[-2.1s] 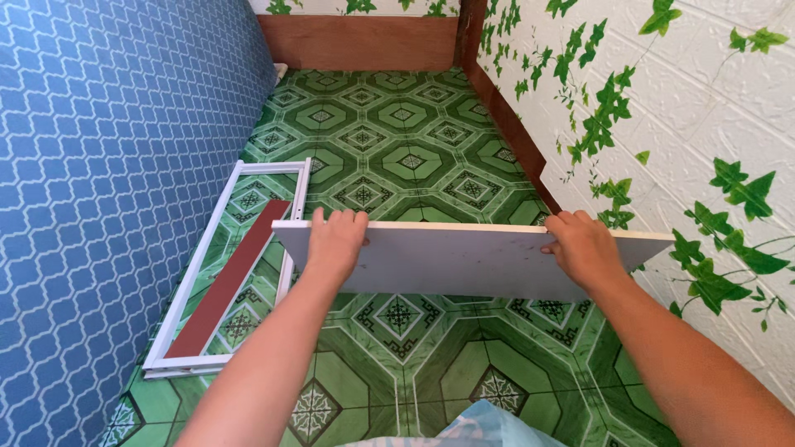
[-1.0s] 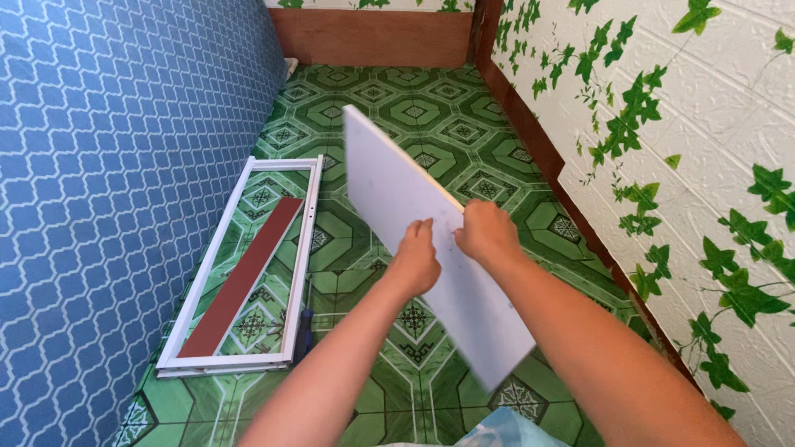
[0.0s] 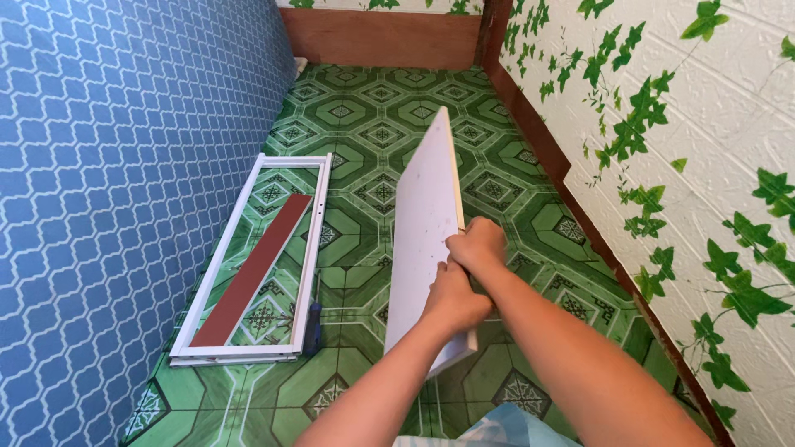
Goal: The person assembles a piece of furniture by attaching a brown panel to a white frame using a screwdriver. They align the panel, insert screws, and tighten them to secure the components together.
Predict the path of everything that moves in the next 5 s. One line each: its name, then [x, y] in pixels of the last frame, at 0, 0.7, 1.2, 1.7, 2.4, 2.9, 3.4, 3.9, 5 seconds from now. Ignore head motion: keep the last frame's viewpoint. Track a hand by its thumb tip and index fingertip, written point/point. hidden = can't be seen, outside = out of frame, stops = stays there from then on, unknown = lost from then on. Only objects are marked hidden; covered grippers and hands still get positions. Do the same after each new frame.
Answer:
brown and white rectangular panel: [429, 242] [407, 231] [418, 240] [422, 247] [466, 269] [478, 267] [476, 271] [473, 271] [480, 270]
left hand: [492, 304]/[458, 257] [394, 295]/[407, 251] [381, 318]/[402, 271] [378, 318]/[405, 270] [365, 274]/[399, 244] [349, 243]/[349, 231] [333, 244]/[346, 234] [374, 262]/[363, 228] [424, 223]/[403, 234]
right hand: [451, 240]/[465, 238] [434, 229]/[413, 195] [441, 231]/[425, 236] [462, 245]/[430, 241] [490, 253]/[470, 240] [478, 250]/[482, 234] [487, 263]/[490, 231] [472, 278]/[487, 233] [470, 273]/[485, 228]

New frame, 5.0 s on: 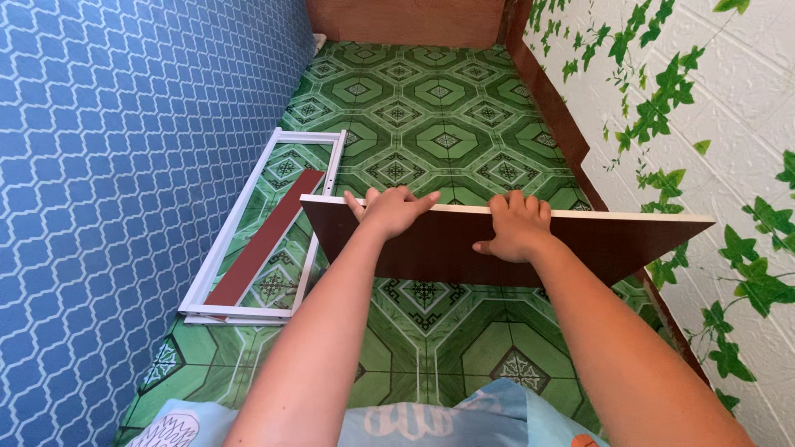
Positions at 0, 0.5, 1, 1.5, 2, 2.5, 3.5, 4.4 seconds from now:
right hand: [477, 251]/[495, 207] [475, 251]/[494, 209] [476, 251]/[495, 208] [476, 250]/[494, 206] [477, 251]/[493, 205] [476, 252]/[494, 207] [493, 249]/[500, 200] [689, 219]/[696, 216]

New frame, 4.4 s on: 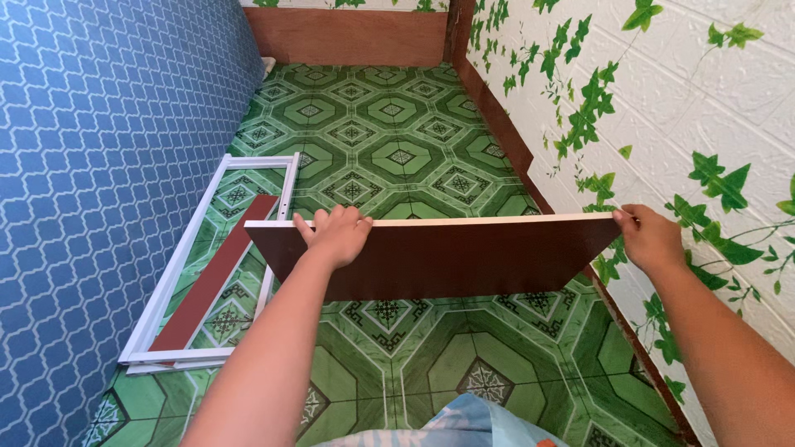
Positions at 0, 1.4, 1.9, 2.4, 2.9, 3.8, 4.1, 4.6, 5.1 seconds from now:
left hand: [366, 219]/[358, 222] [371, 225]/[364, 223] [269, 225]/[249, 210] [304, 250]/[264, 216] [302, 247]/[270, 214] [305, 245]/[269, 211] [295, 255]/[271, 209] [297, 255]/[271, 211] [299, 244]/[271, 209]
right hand: [618, 215]/[625, 212] [379, 236]/[373, 224] [374, 235]/[377, 226] [373, 232]/[379, 221] stops

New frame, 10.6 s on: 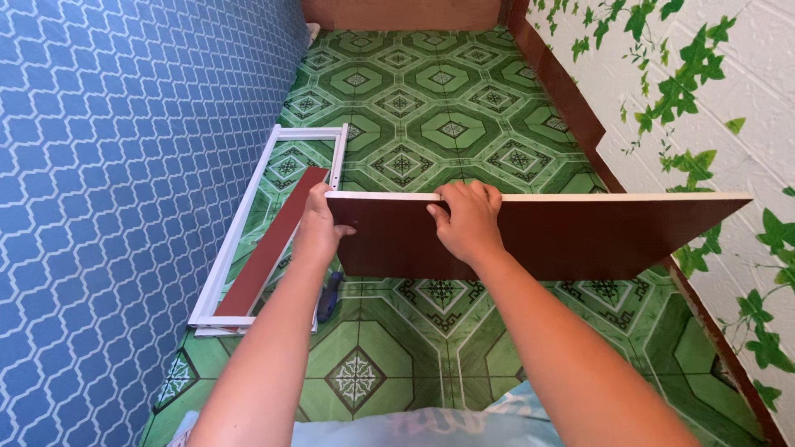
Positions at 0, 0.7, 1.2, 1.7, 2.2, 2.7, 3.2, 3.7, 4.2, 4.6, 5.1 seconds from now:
left hand: [350, 231]/[325, 191] [415, 221]/[416, 182] [411, 233]/[413, 185] [416, 228]/[415, 185] [417, 233]/[416, 184] [417, 234]/[417, 185] [416, 241]/[417, 188] [418, 238]/[416, 188] [417, 239]/[416, 188] [418, 232]/[418, 188] [419, 233]/[421, 193]
right hand: [431, 208]/[437, 197] [432, 208]/[435, 198] [450, 207]/[440, 191] [453, 199]/[450, 191] [442, 195]/[445, 194] [441, 195]/[439, 194] [441, 200]/[441, 196] [441, 200]/[443, 196] [442, 202]/[440, 197] [448, 201]/[439, 197] [441, 206]/[439, 203]

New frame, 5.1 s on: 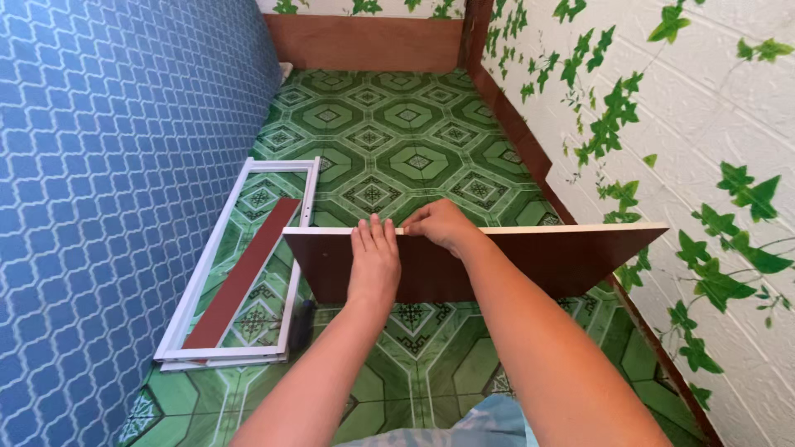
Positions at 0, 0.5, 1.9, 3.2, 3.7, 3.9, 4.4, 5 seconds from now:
brown and white rectangular panel: [460, 267] [455, 267] [463, 268] [443, 278] [439, 281] [440, 281] [444, 274] [441, 272]
left hand: [386, 257]/[387, 219] [388, 257]/[395, 216] [369, 246]/[379, 233] [370, 312]/[380, 297] [384, 331]/[392, 303] [378, 331]/[389, 298] [334, 299]/[316, 282] [323, 281]/[314, 300]
right hand: [407, 231]/[405, 228] [406, 229]/[407, 224] [497, 255]/[505, 239] [475, 318]/[449, 299] [482, 323]/[448, 303] [477, 329]/[444, 305] [486, 322]/[453, 298] [495, 333]/[460, 303]

